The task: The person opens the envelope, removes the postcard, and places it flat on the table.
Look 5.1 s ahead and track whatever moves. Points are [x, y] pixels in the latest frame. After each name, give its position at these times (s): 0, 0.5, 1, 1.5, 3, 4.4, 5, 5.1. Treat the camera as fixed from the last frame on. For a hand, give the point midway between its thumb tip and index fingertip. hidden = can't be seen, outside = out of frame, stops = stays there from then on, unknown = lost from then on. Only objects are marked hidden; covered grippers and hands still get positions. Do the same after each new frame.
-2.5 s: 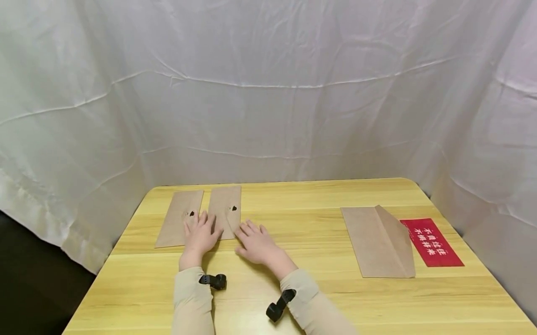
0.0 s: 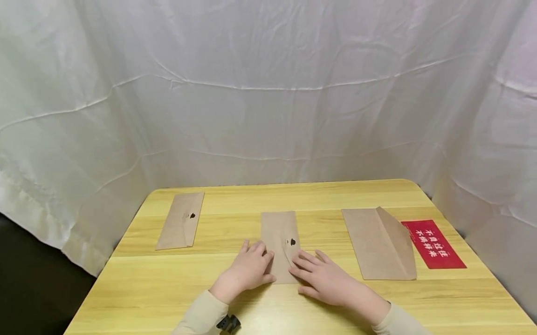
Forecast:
right hand: [294, 279] [297, 279] [288, 271] [289, 269] [310, 245] unknown

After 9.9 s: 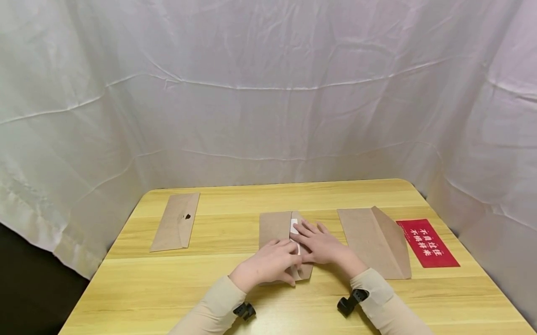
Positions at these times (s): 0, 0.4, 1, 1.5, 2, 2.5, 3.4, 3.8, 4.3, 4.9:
white postcard with dark text: [295, 237] [298, 241] [300, 243] [300, 243] [300, 243] [303, 244] [320, 240] [323, 240] [326, 241] [327, 244]
right hand: [294, 246] [298, 248] [301, 241] [296, 229] [297, 229] [301, 227] [318, 223] [322, 224] stops

